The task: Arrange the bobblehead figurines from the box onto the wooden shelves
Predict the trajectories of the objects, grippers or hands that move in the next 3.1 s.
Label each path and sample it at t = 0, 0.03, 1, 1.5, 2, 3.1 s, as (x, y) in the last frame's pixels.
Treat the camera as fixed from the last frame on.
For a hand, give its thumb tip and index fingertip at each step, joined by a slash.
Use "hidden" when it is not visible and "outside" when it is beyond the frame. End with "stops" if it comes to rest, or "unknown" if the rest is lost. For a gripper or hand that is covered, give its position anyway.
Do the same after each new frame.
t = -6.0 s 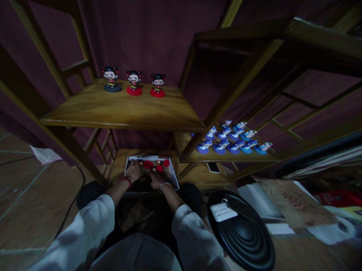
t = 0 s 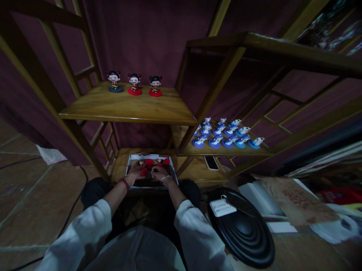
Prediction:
black-haired bobblehead figurine with red base: (148, 172) (148, 172) (148, 165) (148, 160) (148, 157) (148, 156)
left hand: (145, 171)/(145, 168) (145, 171)/(144, 168) (140, 165)/(139, 162) (141, 160)/(140, 159) (141, 160)/(140, 158) (141, 157)/(140, 153)

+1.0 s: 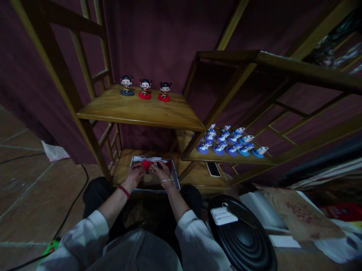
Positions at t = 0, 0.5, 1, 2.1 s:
black-haired bobblehead figurine with red base: (152, 167) (152, 162) (152, 160) (153, 158)
left hand: (143, 167)/(143, 164) (145, 162)/(144, 161) (145, 162)/(144, 160) (146, 159)/(145, 155)

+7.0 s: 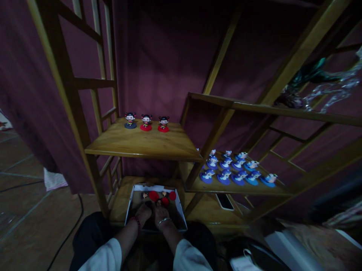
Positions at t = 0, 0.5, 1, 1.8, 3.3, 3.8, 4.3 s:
black-haired bobblehead figurine with red base: hidden (153, 208) (156, 207) (153, 200) (154, 196) (153, 196) (148, 193)
right hand: (156, 212)/(152, 206) (158, 215)/(155, 203) (157, 212)/(155, 205) (154, 201)/(151, 192) (155, 199)/(152, 188) (152, 200)/(156, 182) (147, 205)/(150, 186)

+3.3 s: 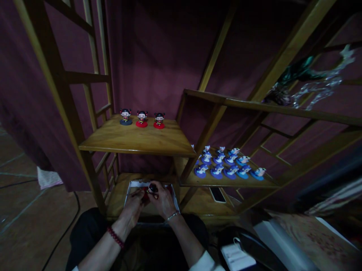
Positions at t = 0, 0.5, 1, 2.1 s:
black-haired bobblehead figurine with red base: (150, 191) (150, 191) (145, 188) (154, 134)
left hand: (146, 191)/(148, 188) (144, 192)/(145, 190) (140, 190)/(141, 190) (135, 146)/(135, 143)
right hand: (151, 194)/(149, 184) (149, 195)/(152, 177) (143, 199)/(146, 181) (146, 150)/(149, 136)

